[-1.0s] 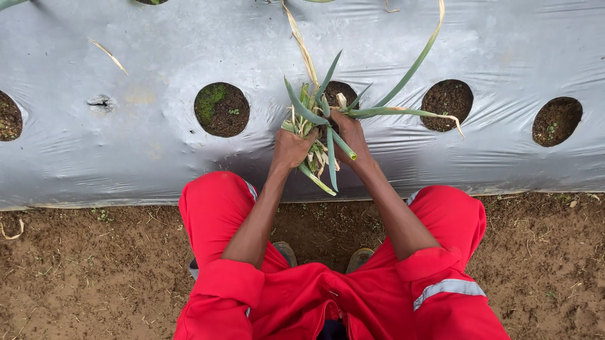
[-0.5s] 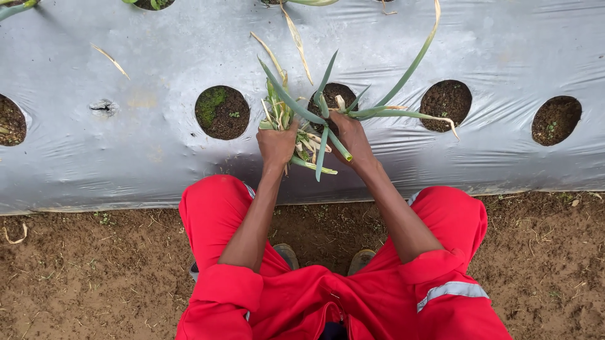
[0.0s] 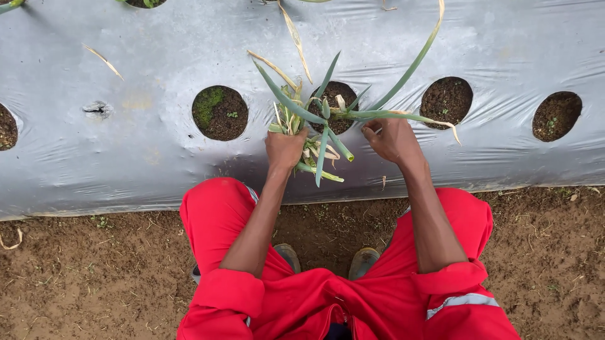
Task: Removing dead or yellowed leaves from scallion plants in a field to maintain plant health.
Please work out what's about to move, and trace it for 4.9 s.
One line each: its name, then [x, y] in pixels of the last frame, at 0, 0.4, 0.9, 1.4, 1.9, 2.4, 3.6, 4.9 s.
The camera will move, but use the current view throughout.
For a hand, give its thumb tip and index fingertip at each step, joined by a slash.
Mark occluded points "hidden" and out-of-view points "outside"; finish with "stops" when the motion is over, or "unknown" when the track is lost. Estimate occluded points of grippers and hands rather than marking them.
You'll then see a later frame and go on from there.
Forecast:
bundle of wilted scallion leaves: [299, 135] [301, 136] [305, 136] [305, 136] [304, 136] [304, 137] [311, 151] [245, 123]
small dried leaf stub: [340, 102] [340, 102] [337, 103] [334, 111] [332, 114] [338, 111] [336, 173] hidden
left hand: [304, 132]/[295, 128] [305, 132]/[297, 130] [309, 143]/[304, 139] [312, 139]/[306, 139] [309, 139]/[306, 141] [310, 141]/[305, 141] [318, 156]/[308, 147] [263, 115]/[241, 115]
right hand: [366, 133]/[366, 131] [341, 123]/[343, 121] [340, 114]/[344, 102] [342, 118]/[337, 115] [340, 119]/[336, 114] [341, 124]/[342, 125] [343, 178]/[341, 176] [337, 155]/[338, 153]

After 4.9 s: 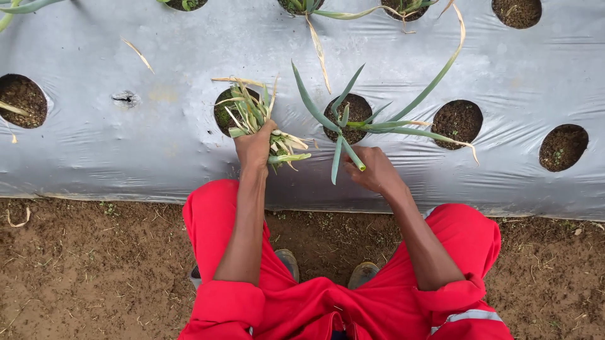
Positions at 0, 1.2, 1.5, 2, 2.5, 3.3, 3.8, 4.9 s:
bundle of wilted scallion leaves: [261, 127] [284, 69] [289, 65] [295, 60] [297, 61] [294, 61] [294, 59] [291, 36]
long scallion leaf with dry yellow tip: [319, 52] [292, 33] [297, 25] [302, 26] [306, 29] [303, 34] [306, 31] [309, 20]
left hand: [279, 121]/[257, 120] [298, 70]/[279, 70] [303, 50]/[283, 53] [309, 60]/[290, 63] [309, 50]/[294, 48] [308, 50]/[292, 49] [308, 44]/[289, 43] [313, 27]/[298, 31]
right hand: [346, 166]/[346, 164] [302, 21]/[309, 26] [309, 22]/[314, 27] [317, 17]/[320, 27] [315, 22]/[323, 8] [312, 26]/[316, 25] [315, 22]/[310, 19] [311, 22]/[310, 17]

